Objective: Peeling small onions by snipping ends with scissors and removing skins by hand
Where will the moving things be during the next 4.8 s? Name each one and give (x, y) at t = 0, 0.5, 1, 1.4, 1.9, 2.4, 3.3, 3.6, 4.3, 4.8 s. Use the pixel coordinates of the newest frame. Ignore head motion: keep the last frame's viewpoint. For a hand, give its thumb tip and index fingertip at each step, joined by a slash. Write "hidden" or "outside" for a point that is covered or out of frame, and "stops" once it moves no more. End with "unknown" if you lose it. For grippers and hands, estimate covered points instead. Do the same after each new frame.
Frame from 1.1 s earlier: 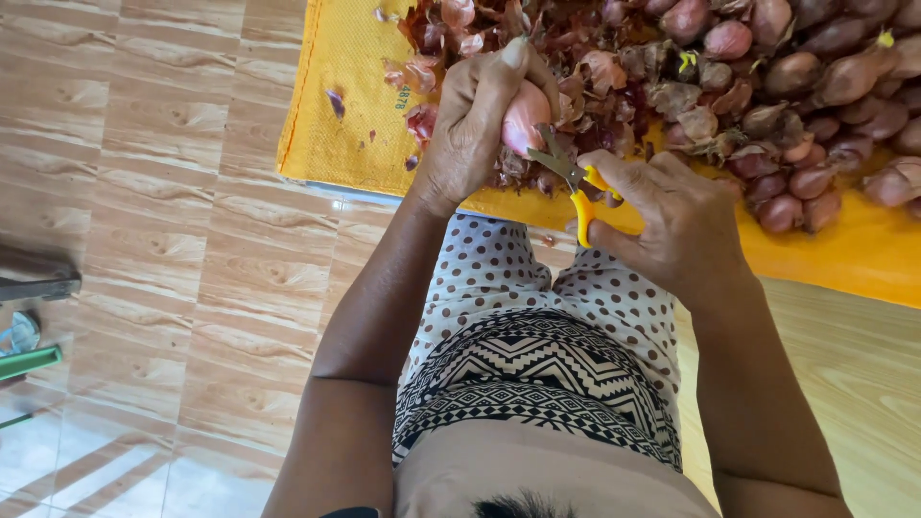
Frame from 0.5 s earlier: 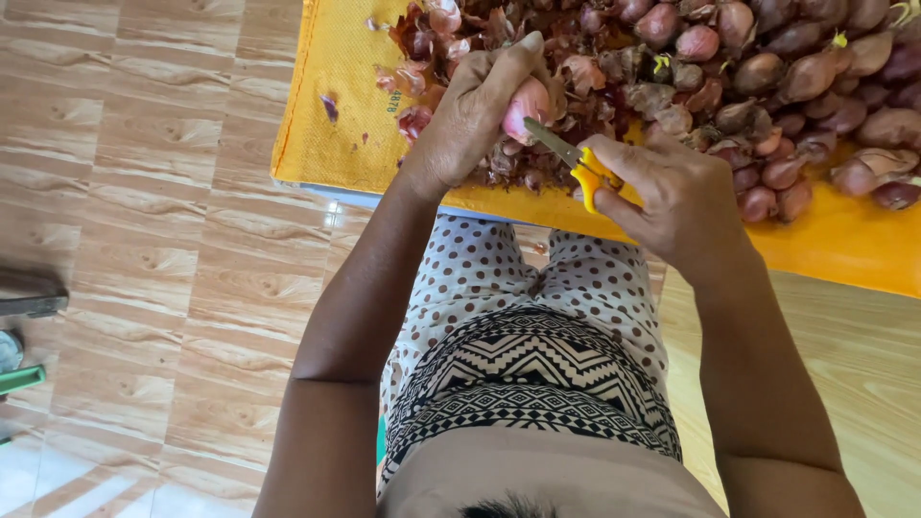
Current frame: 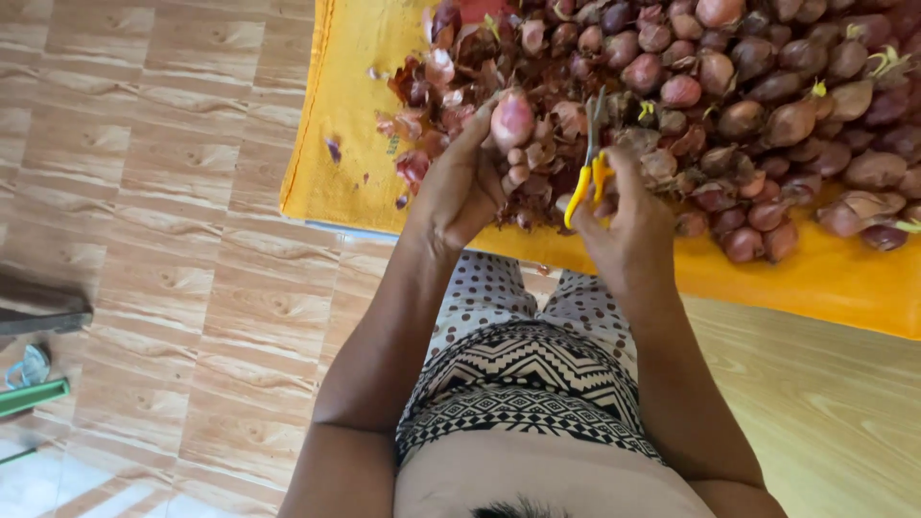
small pink onion: (512, 119) (487, 93) (466, 87) (466, 120) stops
yellow-handled scissors: (591, 164) (565, 172) (525, 164) (522, 170) (514, 170) (519, 170) (538, 160) (524, 180) (516, 180) (513, 182)
left hand: (484, 108)/(514, 87) (457, 88)/(500, 70) (480, 109)/(467, 61) (443, 108)/(468, 78) (450, 127)/(467, 81) (449, 132)/(465, 88) (457, 133)/(469, 87) (458, 137)/(466, 87) (456, 140)/(464, 89) (455, 124)/(470, 88)
right hand: (580, 203)/(603, 148) (563, 217)/(576, 154) (524, 212)/(538, 151) (526, 212)/(538, 149) (525, 207)/(522, 139) (534, 198)/(534, 148) (556, 188)/(557, 142) (533, 213)/(544, 157) (529, 219)/(535, 168) (523, 226)/(534, 168)

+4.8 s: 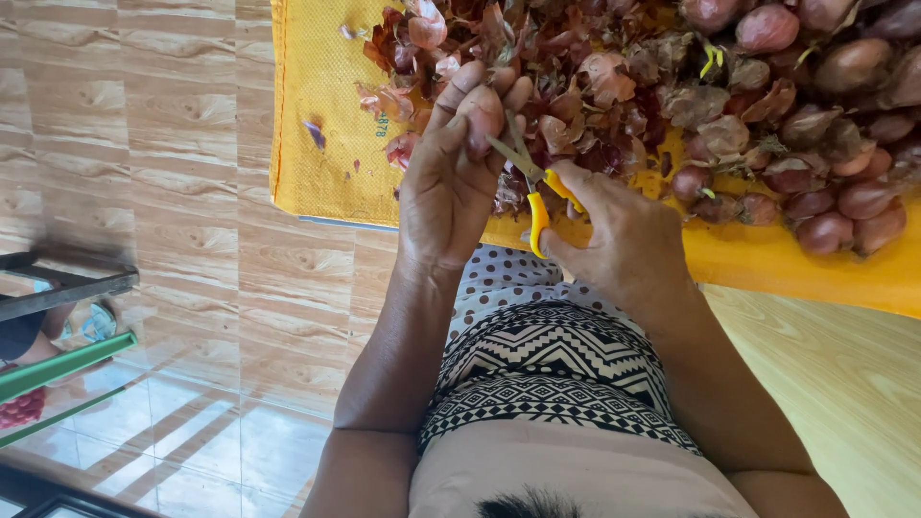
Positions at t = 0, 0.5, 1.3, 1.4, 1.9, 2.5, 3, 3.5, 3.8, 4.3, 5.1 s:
small pink onion: (481, 117) (485, 123) (483, 101) (492, 96) (501, 85) (516, 77) (511, 81) (507, 86) (511, 86) (511, 89) (516, 99)
yellow-handled scissors: (537, 180) (545, 173) (596, 111) (595, 110) (599, 129) (602, 123) (607, 114) (607, 114) hidden hidden hidden
left hand: (460, 122)/(478, 70) (461, 120)/(490, 73) (465, 108)/(484, 57) (474, 111)/(492, 50) (490, 109)/(499, 33) (503, 98)/(510, 39) (512, 112)/(499, 45) (501, 114)/(497, 50) (520, 119)/(498, 48) (500, 113)/(496, 54) (516, 128)/(499, 70)
right hand: (549, 231)/(562, 162) (557, 224)/(568, 157) (612, 158)/(637, 116) (612, 161)/(638, 119) (621, 155)/(626, 132) (547, 86)/(555, 76) (534, 76)/(550, 32) (568, 58)/(565, 39) (553, 83)/(543, 67) (576, 66)/(560, 60) (587, 56)/(569, 61)

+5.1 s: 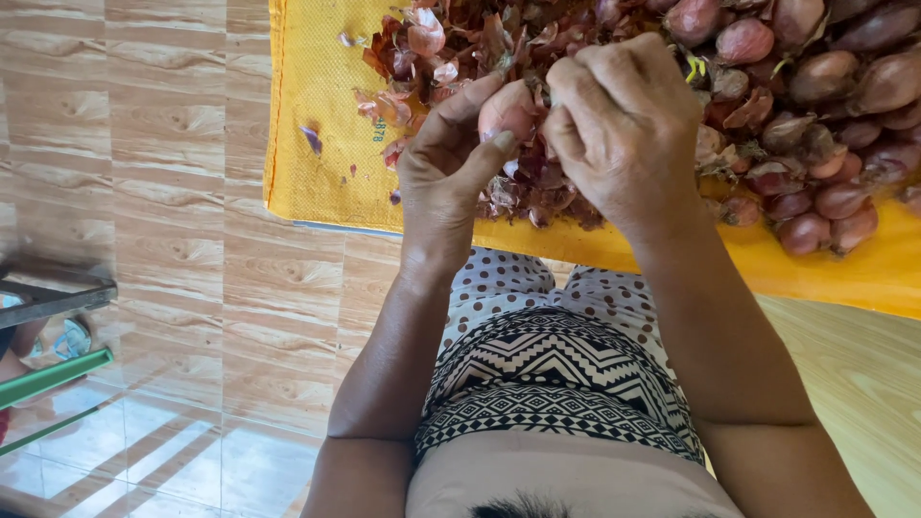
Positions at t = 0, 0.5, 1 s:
right hand: (573, 76)/(556, 80) (544, 94)/(534, 87) (565, 76)/(548, 80)

